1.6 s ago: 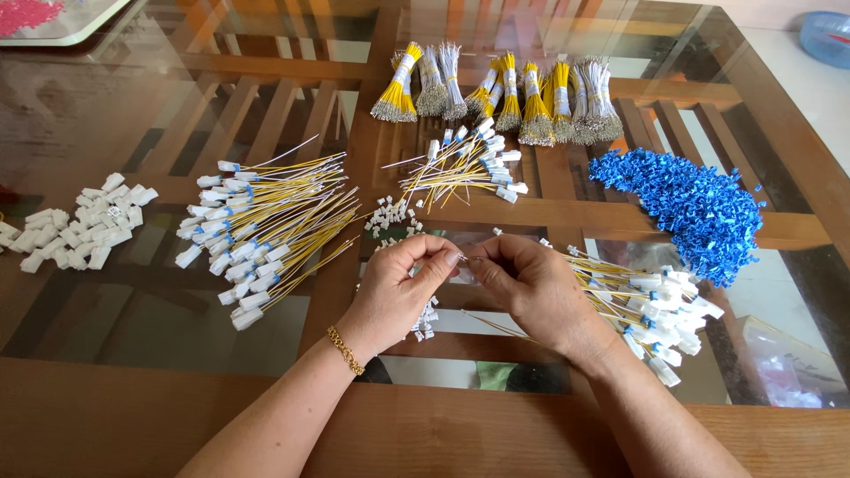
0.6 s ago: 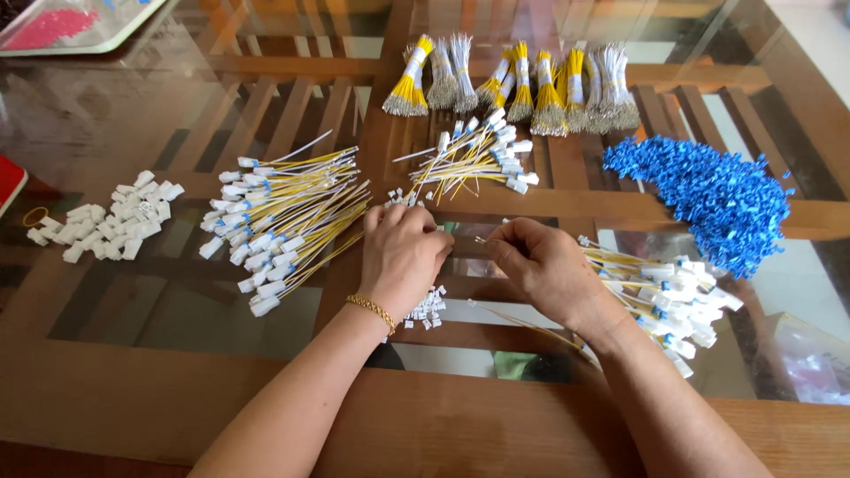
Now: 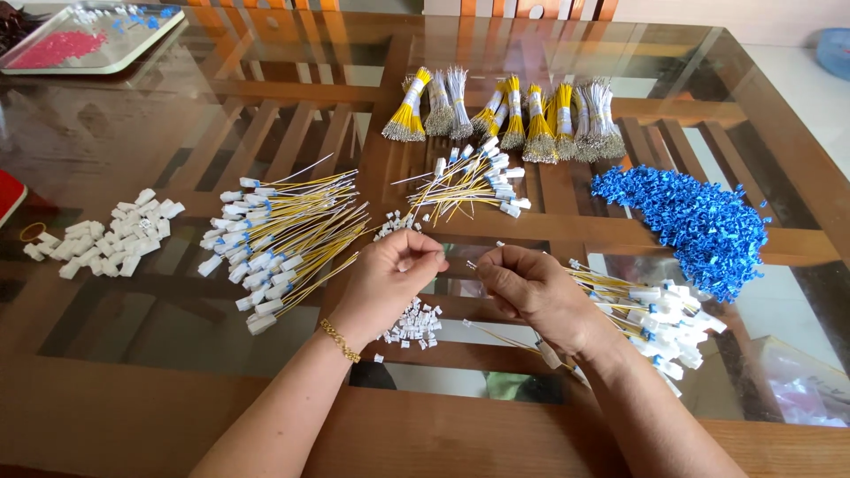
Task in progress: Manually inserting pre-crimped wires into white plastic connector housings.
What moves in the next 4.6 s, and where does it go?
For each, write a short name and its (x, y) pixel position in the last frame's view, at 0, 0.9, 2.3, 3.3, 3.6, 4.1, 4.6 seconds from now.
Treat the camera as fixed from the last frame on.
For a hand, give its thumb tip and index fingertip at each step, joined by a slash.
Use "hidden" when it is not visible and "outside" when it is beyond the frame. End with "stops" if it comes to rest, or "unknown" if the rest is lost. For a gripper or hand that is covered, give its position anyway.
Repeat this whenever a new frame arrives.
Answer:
yellow and white wire pair with white plug: (515, 341) (515, 341) (529, 345) (519, 342) (522, 344) (535, 355) (535, 355)
small white connector housing: (440, 255) (458, 269) (464, 280) (465, 282) (462, 275) (477, 310) (491, 342)
left hand: (437, 263)/(442, 257) (451, 269)/(462, 257) (459, 280)/(466, 272) (458, 280)/(467, 273) (457, 275)/(466, 267) (482, 327)/(477, 318) (451, 267)/(450, 253)
right hand: (478, 274)/(477, 285) (482, 284)/(477, 290) (484, 287)/(482, 295) (477, 282)/(475, 291) (477, 285)/(478, 294) (523, 220)/(532, 217) (514, 214)/(523, 201)

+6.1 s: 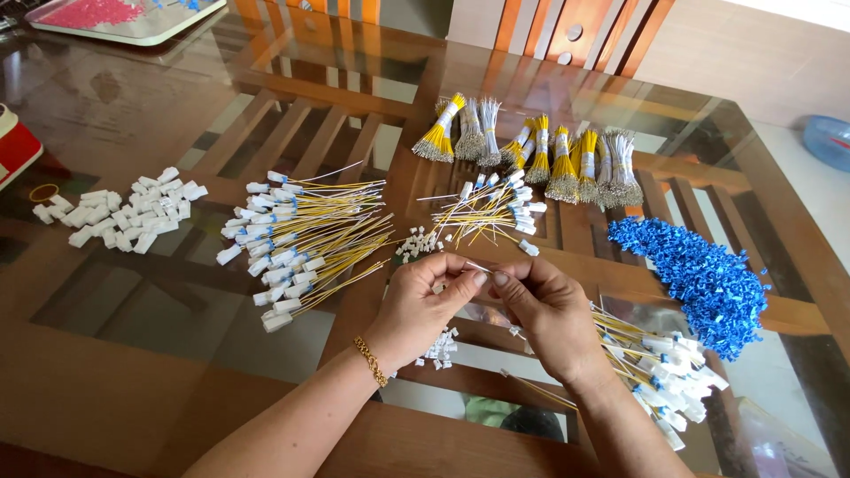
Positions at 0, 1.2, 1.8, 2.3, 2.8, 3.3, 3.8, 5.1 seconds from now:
yellow and white wire pair with white plug: (489, 271) (503, 280) (501, 282) (513, 285) (518, 290) (542, 340) (547, 339) (512, 299)
left hand: (477, 279)/(481, 275) (476, 275)/(485, 273) (476, 278)/(480, 277) (473, 273)/(477, 276) (458, 329)/(456, 324) (477, 291)/(487, 279) (478, 289)/(485, 280) (484, 297)/(487, 290)
right hand: (497, 277)/(493, 282) (495, 286)/(494, 294) (495, 294)/(496, 294) (508, 297)/(505, 293) (509, 295)/(506, 295) (503, 299)/(498, 304) (502, 303)/(502, 309) (497, 307)/(495, 310)

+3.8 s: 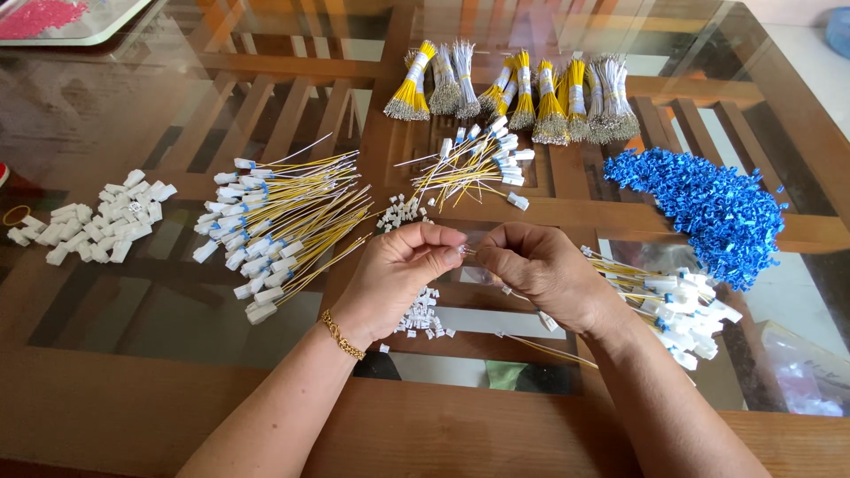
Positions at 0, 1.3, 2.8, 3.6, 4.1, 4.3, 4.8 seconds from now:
yellow and white wire pair with white plug: (518, 296) (478, 258) (547, 319) (547, 319) (547, 319) hidden hidden
yellow and white wire pair with white plug: hidden hidden (504, 181) (493, 247) (476, 244) (466, 248) (472, 251)
small white connector housing: (462, 248) (468, 256) (490, 293) (490, 293) (490, 293) hidden hidden
left hand: (455, 250)/(463, 240) (463, 258)/(466, 250) (436, 238)/(444, 218) (479, 251)/(482, 243) (455, 247)/(457, 252) (458, 252)/(458, 254) (454, 248)/(464, 248)
right hand: (482, 263)/(483, 269) (478, 267)/(477, 271) (521, 192)/(525, 188) (490, 248)/(484, 232) (513, 243)/(510, 217) (473, 255)/(471, 248) (483, 262)/(486, 268)

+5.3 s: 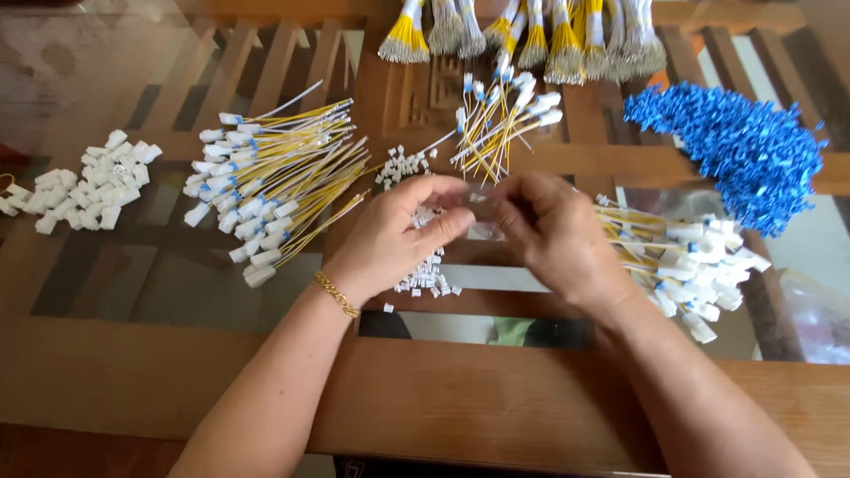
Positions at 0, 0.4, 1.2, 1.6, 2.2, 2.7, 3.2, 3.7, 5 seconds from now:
yellow and white wire pair with white plug: (478, 198) (497, 198) (483, 219) (482, 221) (472, 217) (480, 220) (551, 285) (551, 285) hidden
yellow and white wire pair with white plug: hidden hidden hidden hidden hidden hidden (476, 146) (466, 147) (471, 206)
left hand: (473, 217)/(469, 199) (460, 290)/(451, 287) (461, 220)/(473, 211) (461, 220)/(473, 211) (456, 219)/(467, 209) (458, 221)/(474, 206) (440, 204)/(450, 175) (424, 191)/(425, 168) (464, 212)/(467, 210)
right hand: (494, 213)/(494, 206) (502, 212)/(505, 215) (495, 230)/(489, 233) (490, 235)/(490, 234) (483, 229)/(483, 229) (494, 227)/(496, 225) (488, 163)/(494, 158) (471, 156)/(485, 162) (473, 215)/(471, 207)

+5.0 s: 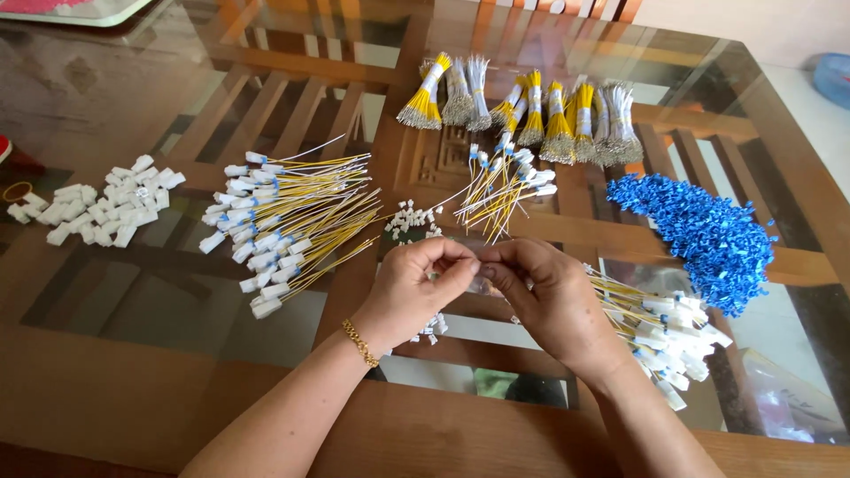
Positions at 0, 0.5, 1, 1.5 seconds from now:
right hand: (484, 271)/(482, 264) (492, 263)/(487, 280) (492, 269)/(489, 283) (491, 272)/(494, 269)

